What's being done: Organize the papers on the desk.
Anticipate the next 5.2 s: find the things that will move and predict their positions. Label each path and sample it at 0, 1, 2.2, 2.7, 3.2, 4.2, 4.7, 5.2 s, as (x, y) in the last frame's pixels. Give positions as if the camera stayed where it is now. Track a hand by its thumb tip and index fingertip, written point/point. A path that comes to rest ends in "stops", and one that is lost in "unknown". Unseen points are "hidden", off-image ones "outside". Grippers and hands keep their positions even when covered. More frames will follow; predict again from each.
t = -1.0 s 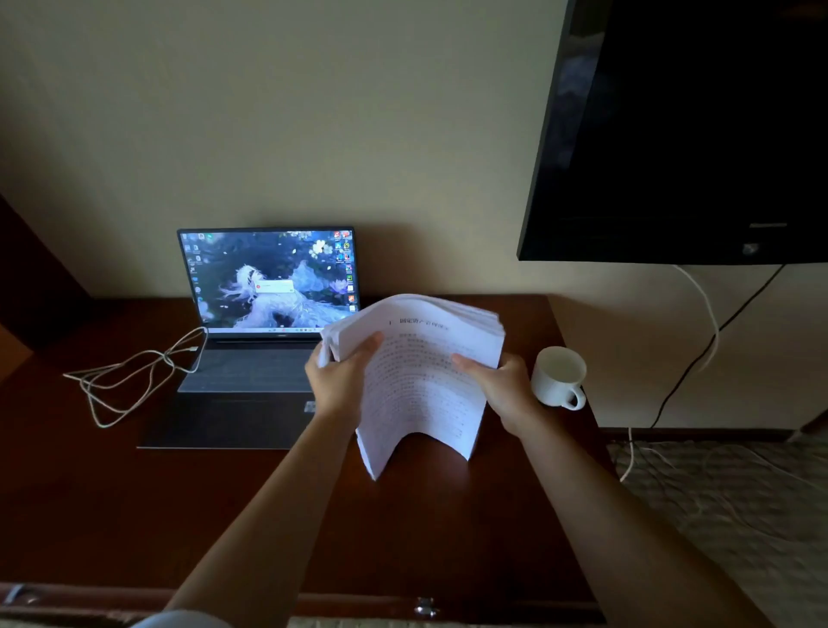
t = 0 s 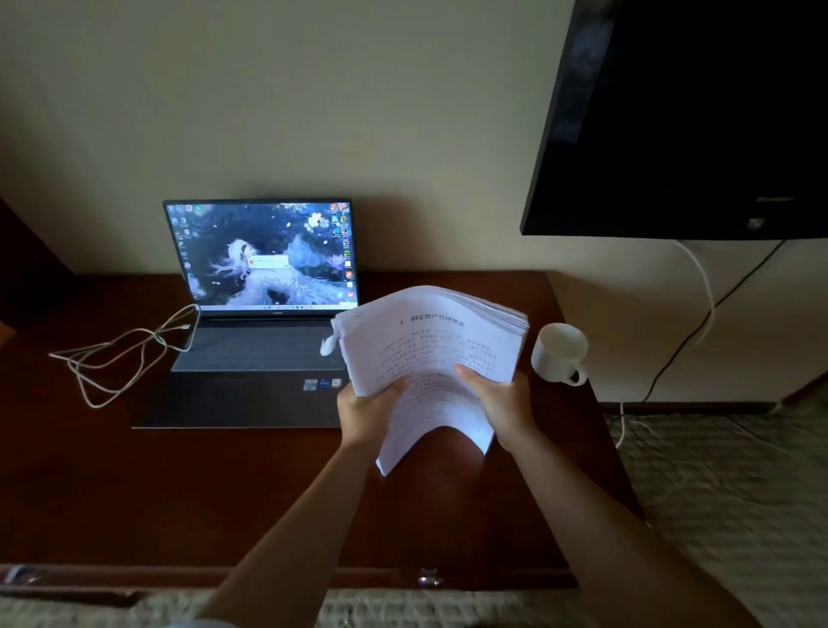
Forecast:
stack of printed papers: (430, 369) (535, 493) (536, 451) (531, 444) (529, 446) (526, 449) (535, 464) (535, 464)
white mug: (559, 354) (559, 354) (559, 354) (559, 354) (559, 354) (559, 354) (559, 354) (549, 278)
left hand: (410, 378)/(392, 377) (525, 492)/(491, 469) (501, 447)/(510, 430) (497, 446)/(503, 427) (491, 456)/(491, 443) (492, 457)/(483, 439) (510, 395)/(506, 380) (508, 314)/(502, 294)
right hand: (455, 365)/(465, 357) (607, 465)/(597, 467) (612, 441)/(599, 437) (602, 443)/(602, 438) (604, 446)/(600, 438) (599, 440)/(596, 432) (559, 357)/(554, 357) (546, 301)/(537, 311)

